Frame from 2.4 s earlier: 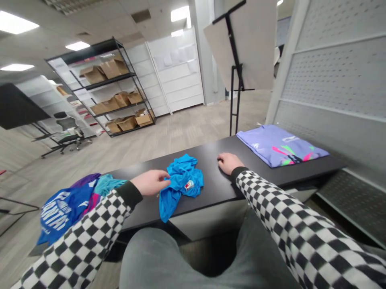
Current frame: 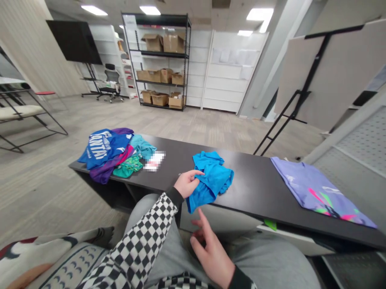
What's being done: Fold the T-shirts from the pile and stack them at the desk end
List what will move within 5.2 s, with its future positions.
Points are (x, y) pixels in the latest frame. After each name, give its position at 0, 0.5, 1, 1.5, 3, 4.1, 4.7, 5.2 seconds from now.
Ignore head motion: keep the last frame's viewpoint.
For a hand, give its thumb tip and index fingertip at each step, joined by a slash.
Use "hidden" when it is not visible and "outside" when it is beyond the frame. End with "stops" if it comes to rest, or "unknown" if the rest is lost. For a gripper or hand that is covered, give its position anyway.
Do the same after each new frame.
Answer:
bright blue marathon T-shirt: (210, 178) (211, 186) (211, 196) (215, 209) (240, 241) (217, 182) stops
left hand: (203, 183)/(204, 180) (213, 219)/(204, 221) (219, 252)/(216, 259) (210, 263)/(211, 273) unknown
right hand: (193, 242)/(197, 213) (206, 232)/(209, 223) (203, 246)/(203, 228) (217, 272)/(223, 279) (350, 166)/(345, 172) (240, 151)/(243, 157) (241, 149)/(242, 154) (232, 157)/(234, 153)

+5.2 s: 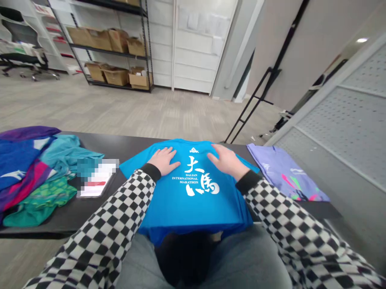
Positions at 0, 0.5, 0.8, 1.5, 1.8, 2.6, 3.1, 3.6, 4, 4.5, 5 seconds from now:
smartphone with lit screen: (100, 178) (100, 178) (100, 178) (100, 178) (100, 178) (109, 165) (121, 142) (118, 145) stops
left hand: (179, 161)/(175, 150) (156, 158)/(154, 149) (143, 164)/(142, 153) (151, 159)/(147, 149) (152, 162)/(147, 150) (111, 177)/(95, 163) (123, 151)/(112, 143) (141, 159)/(138, 150) (138, 181)/(134, 166) (161, 163)/(158, 153) (182, 160)/(177, 147)
right hand: (209, 152)/(211, 145) (216, 163)/(217, 153) (235, 166)/(236, 158) (237, 166)/(238, 157) (238, 168)/(238, 158) (238, 167)/(238, 157) (238, 166)/(237, 157) (237, 167)/(237, 157) (234, 170)/(235, 159) (228, 167)/(231, 156) (216, 162)/(221, 152)

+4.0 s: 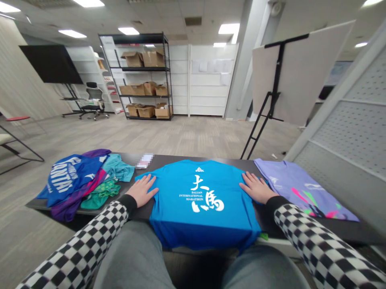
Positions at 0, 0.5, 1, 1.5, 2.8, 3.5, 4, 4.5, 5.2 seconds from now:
left hand: (157, 188)/(154, 177) (174, 174)/(173, 167) (192, 173)/(188, 163) (195, 163)/(191, 159) (197, 166)/(195, 159) (200, 168)/(198, 161) (198, 165)/(199, 160) unknown
right hand: (240, 183)/(243, 173) (233, 180)/(237, 170) (221, 175)/(227, 166) (216, 168)/(221, 160) (207, 168)/(209, 161) stops

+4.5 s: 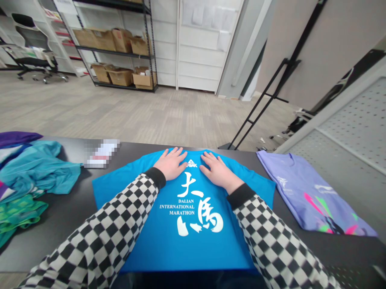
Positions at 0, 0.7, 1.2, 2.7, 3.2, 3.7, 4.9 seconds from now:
bright blue marathon T-shirt: (189, 207) (189, 207) (189, 207) (189, 207) (187, 209) (187, 215) (175, 206)
right hand: (200, 166)/(200, 155) (200, 166)/(200, 156) (199, 167)/(199, 156) (261, 192)/(261, 185) (274, 185)/(269, 186) (221, 159)/(224, 160) (219, 170)/(214, 166)

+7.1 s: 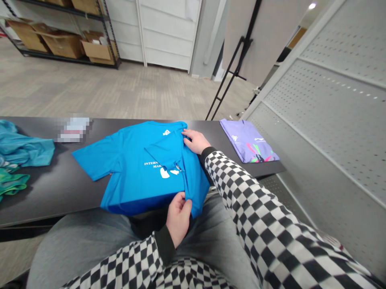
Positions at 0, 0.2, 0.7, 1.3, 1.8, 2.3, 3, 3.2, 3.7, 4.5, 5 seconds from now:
bright blue marathon T-shirt: (154, 167) (154, 167) (153, 165) (160, 164) (159, 164) (161, 166) (161, 167) (161, 167) (161, 164) stops
left hand: (192, 198)/(192, 201) (187, 198)/(187, 203) (185, 201)/(180, 219) (146, 150)/(140, 151) (138, 141)/(136, 145) (171, 129)/(168, 131) (175, 127)/(172, 128) (177, 126)/(172, 129) (164, 134)/(157, 137) (153, 136)/(145, 141) (171, 165)/(166, 149)
right hand: (184, 139)/(180, 133) (186, 139)/(182, 132) (191, 132)/(188, 124) (185, 126)/(181, 127) (185, 122)/(183, 126) (189, 125)/(183, 125) (183, 122)/(182, 125) (182, 123)/(181, 125) stops

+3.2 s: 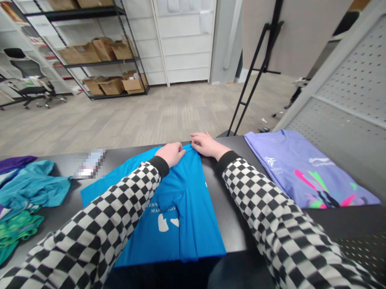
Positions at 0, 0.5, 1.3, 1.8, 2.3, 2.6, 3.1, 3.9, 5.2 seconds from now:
left hand: (185, 150)/(181, 154) (168, 164)/(160, 168) (156, 167)/(149, 173) (174, 207)/(171, 182) (178, 183)/(173, 166) (178, 187)/(175, 169) (213, 192)/(205, 174) (207, 183)/(204, 165) (198, 161)/(198, 156)
right hand: (192, 145)/(192, 147) (190, 146)/(194, 149) (190, 145)/(195, 149) (190, 145)/(195, 148) (191, 144)/(194, 147) (191, 141)/(193, 145) (191, 145)/(192, 147) (191, 142)/(194, 145) (200, 164)/(194, 163)

